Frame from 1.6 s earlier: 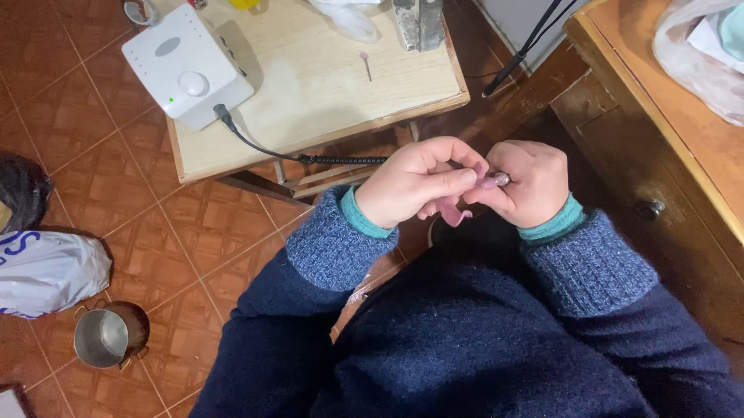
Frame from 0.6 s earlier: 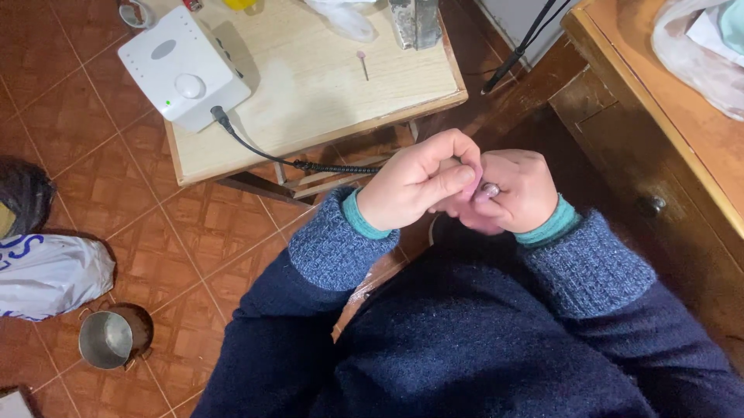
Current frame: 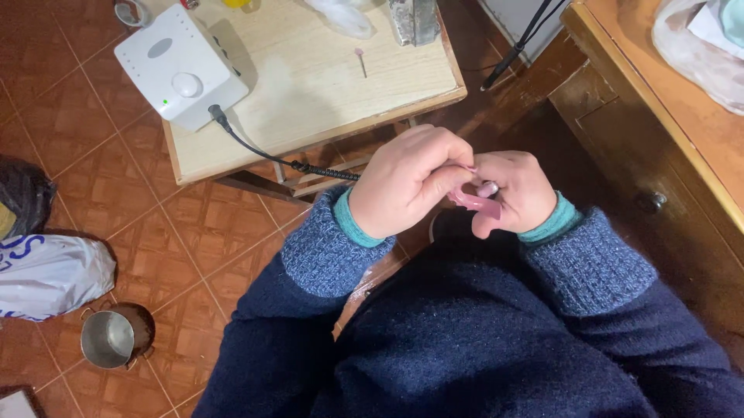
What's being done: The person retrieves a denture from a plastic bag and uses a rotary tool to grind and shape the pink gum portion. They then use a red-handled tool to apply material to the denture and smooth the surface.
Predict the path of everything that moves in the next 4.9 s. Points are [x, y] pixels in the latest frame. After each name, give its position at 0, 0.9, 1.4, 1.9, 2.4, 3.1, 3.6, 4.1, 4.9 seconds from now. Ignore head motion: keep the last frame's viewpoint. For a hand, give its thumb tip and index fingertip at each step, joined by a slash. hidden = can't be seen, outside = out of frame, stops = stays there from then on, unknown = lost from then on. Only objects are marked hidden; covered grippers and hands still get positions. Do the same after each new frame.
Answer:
pink denture base: [472, 202] [433, 194] [442, 195] [445, 198] [416, 121] [392, 96] stops
dark rotary tool handpiece: [489, 189] [491, 183] [493, 182] [494, 183] [501, 166] [529, 160] [487, 154] [294, 66] [278, 70]
left hand: [467, 177]/[463, 166] [436, 153]/[418, 161] [437, 152]/[423, 160] [440, 151]/[429, 158] [407, 98]/[403, 110] [249, 62]/[221, 1] [476, 201]/[437, 120] [294, 93]/[286, 56] [456, 182]/[477, 186]
right hand: [468, 230]/[467, 186] [449, 204]/[490, 176] [451, 205]/[488, 178] [456, 210]/[488, 180] [469, 176]/[486, 172] [496, 155]/[511, 170] [477, 111]/[481, 121] [458, 131]/[481, 76] [450, 237]/[453, 181]

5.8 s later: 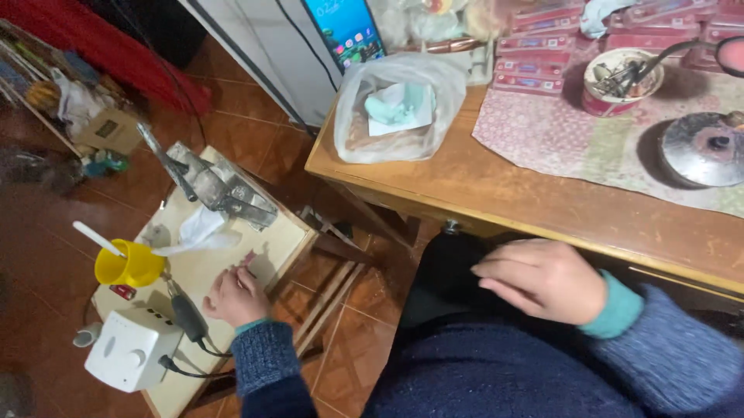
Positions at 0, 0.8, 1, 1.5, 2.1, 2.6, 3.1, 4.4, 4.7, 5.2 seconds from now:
pink denture base: [246, 261] hidden hidden hidden [488, 182] [623, 179] [648, 191] [636, 153] stops
light teal dental model: [399, 108] [414, 117] [420, 118] [451, 143] [512, 193] [583, 201] [596, 208] [576, 142] stops
long red wax stick: hidden hidden hidden hidden hidden outside outside [690, 236] [655, 249] [675, 174]
left hand: [247, 263]/[247, 265] [406, 122]/[405, 107] [409, 120]/[406, 107] [425, 103]/[422, 101] [482, 223]/[479, 192] [569, 239]/[588, 193] [582, 248]/[610, 198] [629, 247]/[645, 216] [611, 262]/[610, 240] [626, 199]/[631, 173]
right hand: [483, 288]/[479, 276] [564, 240]/[565, 229] [565, 245]/[565, 233] [578, 241]/[573, 235] [509, 240]/[513, 154] [583, 230]/[576, 157] [593, 237]/[596, 161] [665, 255]/[673, 230] [647, 271]/[648, 242] [704, 210]/[743, 169]

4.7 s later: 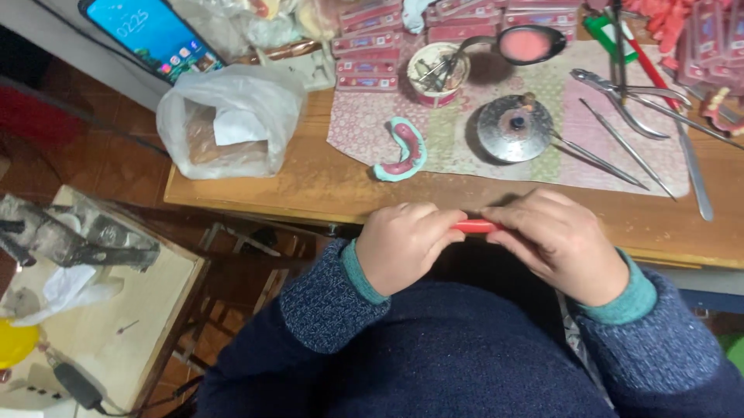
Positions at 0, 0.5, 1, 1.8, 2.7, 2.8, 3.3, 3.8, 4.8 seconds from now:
long red wax stick: [473, 226] [472, 153] [507, 110] [535, 147] [532, 123] [523, 111] [538, 118] [513, 105] [547, 122]
left hand: [460, 239]/[456, 217] [460, 176]/[458, 150] [490, 128]/[487, 106] [498, 166]/[495, 137] [490, 138]/[477, 132] [490, 136]/[477, 127] [501, 136]/[478, 128] [478, 128]/[470, 113] [436, 174]/[436, 126]
right hand: [493, 240]/[487, 213] [529, 174]/[546, 131] [576, 149]/[599, 121] [544, 179]/[559, 163] [555, 174]/[566, 169] [555, 173]/[565, 170] [556, 171]/[563, 164] [560, 169]/[566, 162] [578, 132]/[589, 119]

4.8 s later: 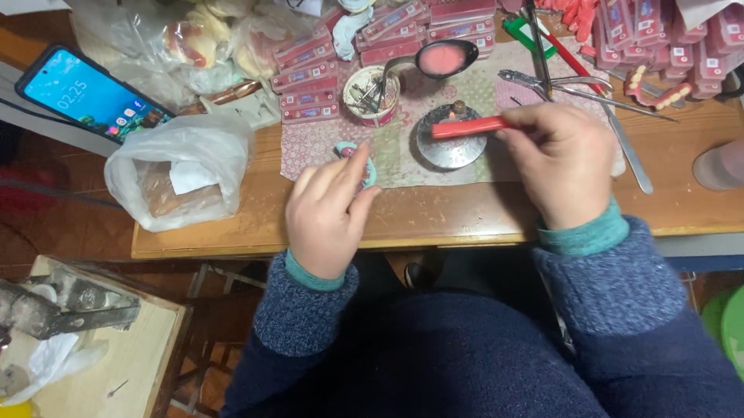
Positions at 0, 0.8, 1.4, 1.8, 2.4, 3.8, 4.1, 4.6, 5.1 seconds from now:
long red wax stick: [471, 127] [336, 189] [336, 190] [338, 190] [417, 202] [443, 199] [443, 197] [439, 194] [438, 192]
flat metal wax knife: [629, 149] [629, 149] [629, 149] [629, 149] [629, 149] [459, 208] [456, 207] [452, 203] [451, 202]
left hand: [378, 190]/[366, 146] [332, 207]/[322, 184] [334, 200]/[328, 183] [331, 198]/[327, 185] [402, 207]/[404, 192] [444, 207]/[426, 214] [443, 208]/[428, 212] [441, 206]/[428, 212] [435, 211]/[427, 211]
right hand: [505, 130]/[512, 117] [368, 201]/[361, 172] [360, 190]/[354, 177] [357, 189]/[354, 178] [448, 200]/[448, 180] [480, 235]/[462, 208] stops

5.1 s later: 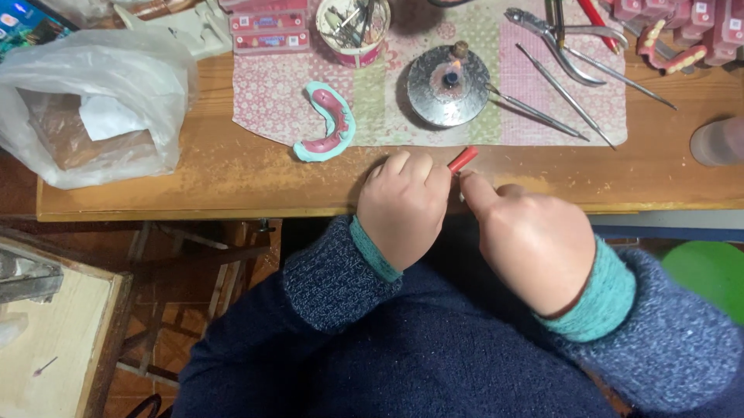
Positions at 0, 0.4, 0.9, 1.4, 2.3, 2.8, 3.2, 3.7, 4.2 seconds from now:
long red wax stick: [453, 166] [451, 165] [450, 164] [452, 163] [421, 109] [392, 121] stops
short red wax piece: hidden hidden hidden hidden [476, 155] [487, 165] [457, 170] [458, 174] [459, 192]
flat metal wax knife: [458, 175] hidden hidden hidden [621, 86] [632, 112] stops
left hand: [443, 186]/[436, 186] [440, 186]/[435, 188] [443, 183]/[435, 189] [443, 184]/[437, 188] [427, 139]/[429, 129] [478, 174]/[476, 155] [457, 178]/[468, 152] [462, 181]/[461, 158] [464, 207]/[444, 186]
right hand: [491, 221]/[469, 183] [484, 217]/[472, 190] [490, 223]/[460, 178] [488, 222]/[461, 179] [636, 111]/[643, 108] [491, 162]/[479, 159] [465, 164]/[444, 175] [466, 175]/[452, 166] [463, 199]/[459, 178]

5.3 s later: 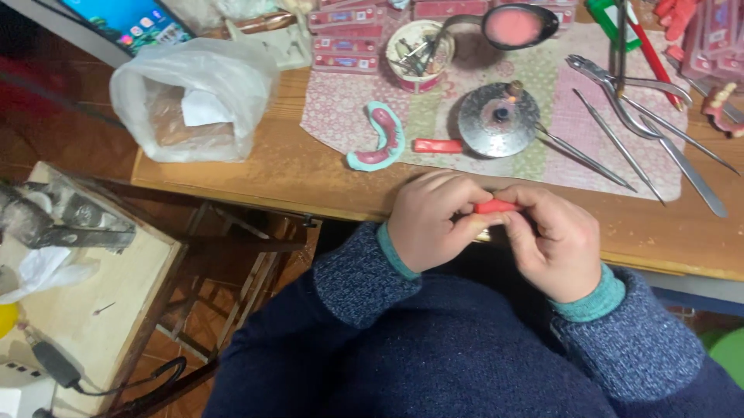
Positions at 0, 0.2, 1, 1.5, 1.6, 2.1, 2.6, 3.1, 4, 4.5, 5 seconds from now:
pink denture base: [388, 137] [388, 137] [388, 137] [400, 145] [405, 151] [411, 163] [412, 157] [407, 150] stops
light teal dental model: [393, 142] [393, 142] [393, 142] [405, 151] [409, 155] [416, 168] [411, 162] [405, 157] stops
short red wax piece: [495, 207] [493, 209] [539, 96] [524, 110] [533, 103] [544, 99] [409, 177] [396, 181] stops
left hand: [500, 216]/[482, 204] [499, 218]/[478, 207] [411, 184]/[368, 126] [389, 180]/[371, 135] [389, 183]/[371, 136] [391, 195]/[378, 147] [399, 200]/[386, 152] [397, 189]/[389, 172] [396, 189]/[387, 175] [396, 187]/[387, 172] [393, 190]/[386, 178]
right hand: [506, 210]/[503, 197] [505, 214]/[501, 199] [533, 119]/[550, 85] [534, 124]/[550, 93] [533, 126]/[548, 95] [543, 118]/[557, 91] [421, 189]/[424, 170] [408, 190]/[407, 171] [405, 189]/[401, 173] [405, 186]/[404, 171] [413, 192]/[409, 170]

